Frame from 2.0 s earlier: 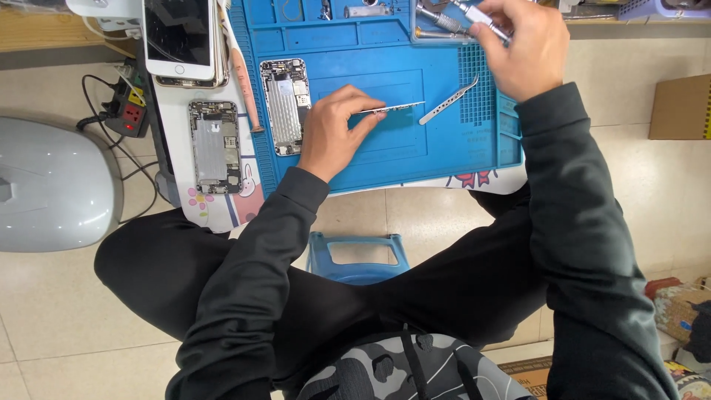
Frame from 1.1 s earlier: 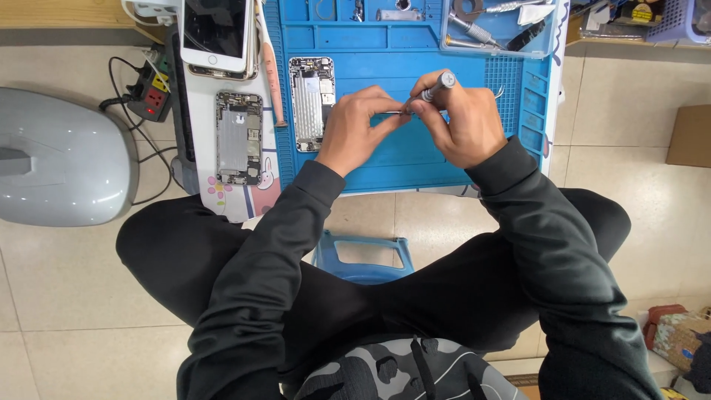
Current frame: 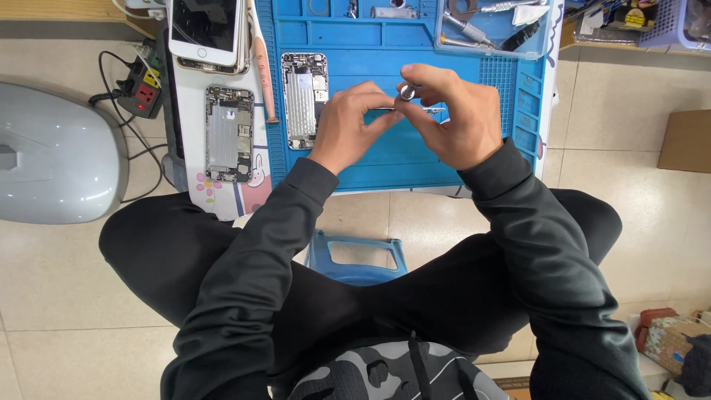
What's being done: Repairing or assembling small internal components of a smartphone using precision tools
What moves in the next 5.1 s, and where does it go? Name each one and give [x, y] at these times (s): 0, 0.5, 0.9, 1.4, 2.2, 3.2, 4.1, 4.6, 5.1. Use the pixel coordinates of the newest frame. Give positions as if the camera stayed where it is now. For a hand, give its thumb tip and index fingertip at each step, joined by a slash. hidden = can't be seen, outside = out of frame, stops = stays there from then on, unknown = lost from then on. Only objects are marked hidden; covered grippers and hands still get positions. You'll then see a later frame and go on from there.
silver precision screwdriver: [408, 91] [412, 85] [413, 90] [409, 92] [405, 94] [418, 76] [439, 63] [439, 62] [534, 8]
right hand: [401, 100]/[408, 72] [400, 81]/[412, 69] [398, 82]/[412, 69] [410, 84]/[405, 75] [403, 93]/[400, 79] [410, 90]/[425, 48] [424, 77]/[461, 26] [421, 81]/[453, 32] outside/[540, 6]

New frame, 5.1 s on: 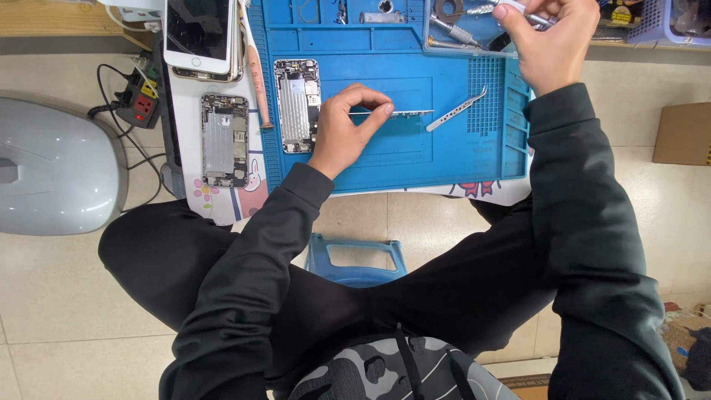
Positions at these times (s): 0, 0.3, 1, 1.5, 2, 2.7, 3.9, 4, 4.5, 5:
silver precision screwdriver: [514, 8] [486, 23] stops
curved metal tweezers: [457, 110] [457, 110] [453, 111] [491, 107] [492, 107] [461, 93] [443, 112] [444, 113] [442, 116] [449, 112]
right hand: [500, 0]/[522, 6] [476, 24]/[482, 14] [480, 99]/[468, 84] [512, 81]/[506, 80] [467, 81]/[457, 83] [414, 102]/[418, 96] [409, 104]/[405, 107] [407, 105]/[404, 108] [407, 106]/[404, 113] [411, 107]/[407, 108]

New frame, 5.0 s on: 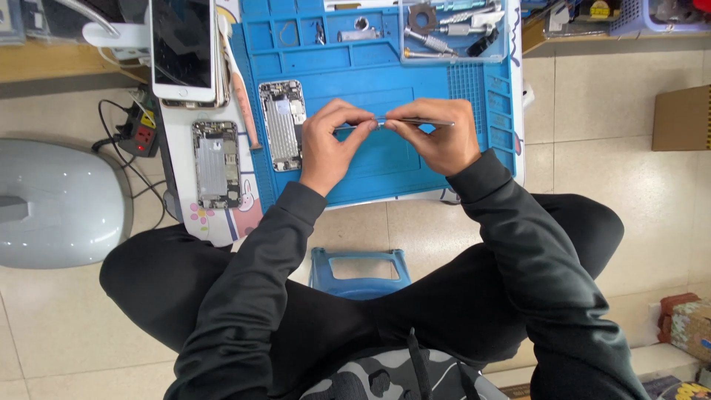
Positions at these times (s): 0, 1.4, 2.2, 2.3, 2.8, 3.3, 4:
silver precision screwdriver: [458, 30] [458, 30] [458, 30] [458, 30] [458, 30] [467, 27] [392, 91]
curved metal tweezers: [420, 121] [557, 91] [433, 128] [433, 128] [433, 128] [433, 128] hidden
phone screen panel: [375, 124] [370, 126] [363, 125] stops
left hand: [374, 120]/[375, 117] [370, 128]/[367, 128] [374, 129]/[362, 126] [372, 132]/[361, 128] [370, 128]/[361, 121] stops
right hand: [389, 118]/[385, 120] [533, 77]/[530, 75] [437, 90]/[428, 88] [442, 47]/[444, 42] [452, 29]/[465, 24] [459, 22]/[464, 17] [380, 95]/[376, 98]

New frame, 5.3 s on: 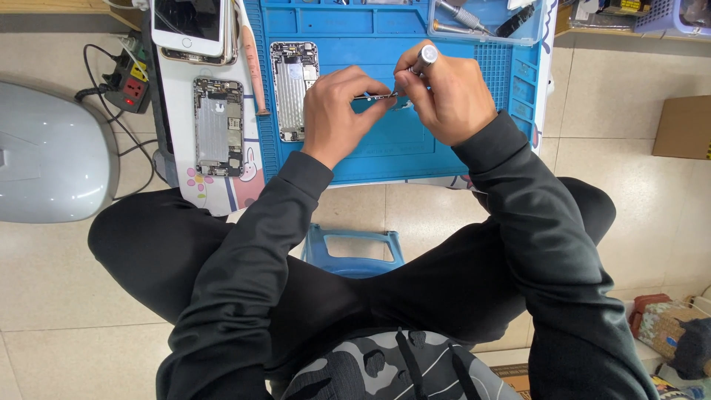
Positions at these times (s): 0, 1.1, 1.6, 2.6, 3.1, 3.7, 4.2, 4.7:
silver precision screwdriver: [419, 66] [404, 70] [402, 73] [405, 72] [407, 74] [403, 73] [411, 69] [421, 60]
right hand: [403, 73]/[401, 72] [398, 76]/[401, 44] [405, 70]/[397, 52] [396, 77]/[394, 56] [409, 67]/[403, 49] [400, 93]/[402, 48] [400, 90]/[417, 37] [402, 82]/[434, 24]

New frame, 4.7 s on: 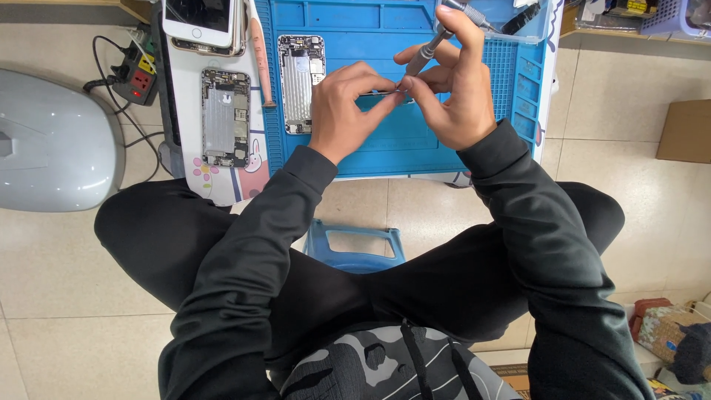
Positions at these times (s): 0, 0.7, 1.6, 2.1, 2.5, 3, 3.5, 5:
silver precision screwdriver: [427, 51] [424, 52] outside outside stops
curved metal tweezers: hidden hidden [462, 106] [462, 106] [461, 105] [468, 100] [489, 65] [454, 80]
right hand: [407, 76]/[440, 17] [403, 77]/[434, 20] outside outside [458, 117]/[465, 118] [470, 114]/[457, 110] [470, 67]/[451, 69] [424, 82]/[420, 92]

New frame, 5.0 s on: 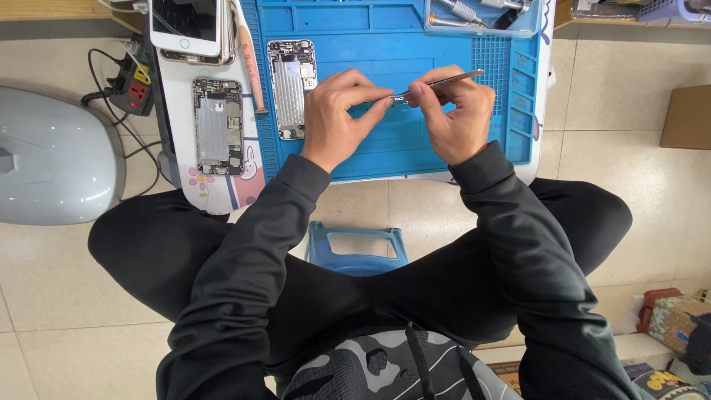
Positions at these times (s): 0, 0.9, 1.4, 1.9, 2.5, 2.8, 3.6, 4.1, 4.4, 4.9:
silver precision screwdriver: [494, 3] [494, 3] [494, 3] [494, 3] outside outside [467, 67] [439, 75] [439, 74] [428, 79]
curved metal tweezers: [442, 82] [602, 69] [593, 58] [485, 95] [483, 79] [483, 79] [483, 79] [483, 79] [483, 79] hidden
right hand: [415, 84]/[412, 94] [568, 59]/[563, 67] [557, 49]/[558, 64] [486, 92]/[479, 82] [496, 4]/outside outside [462, 66]/[455, 66] [427, 79]/[430, 72] [426, 80]/[427, 70] [412, 82]/[416, 75]

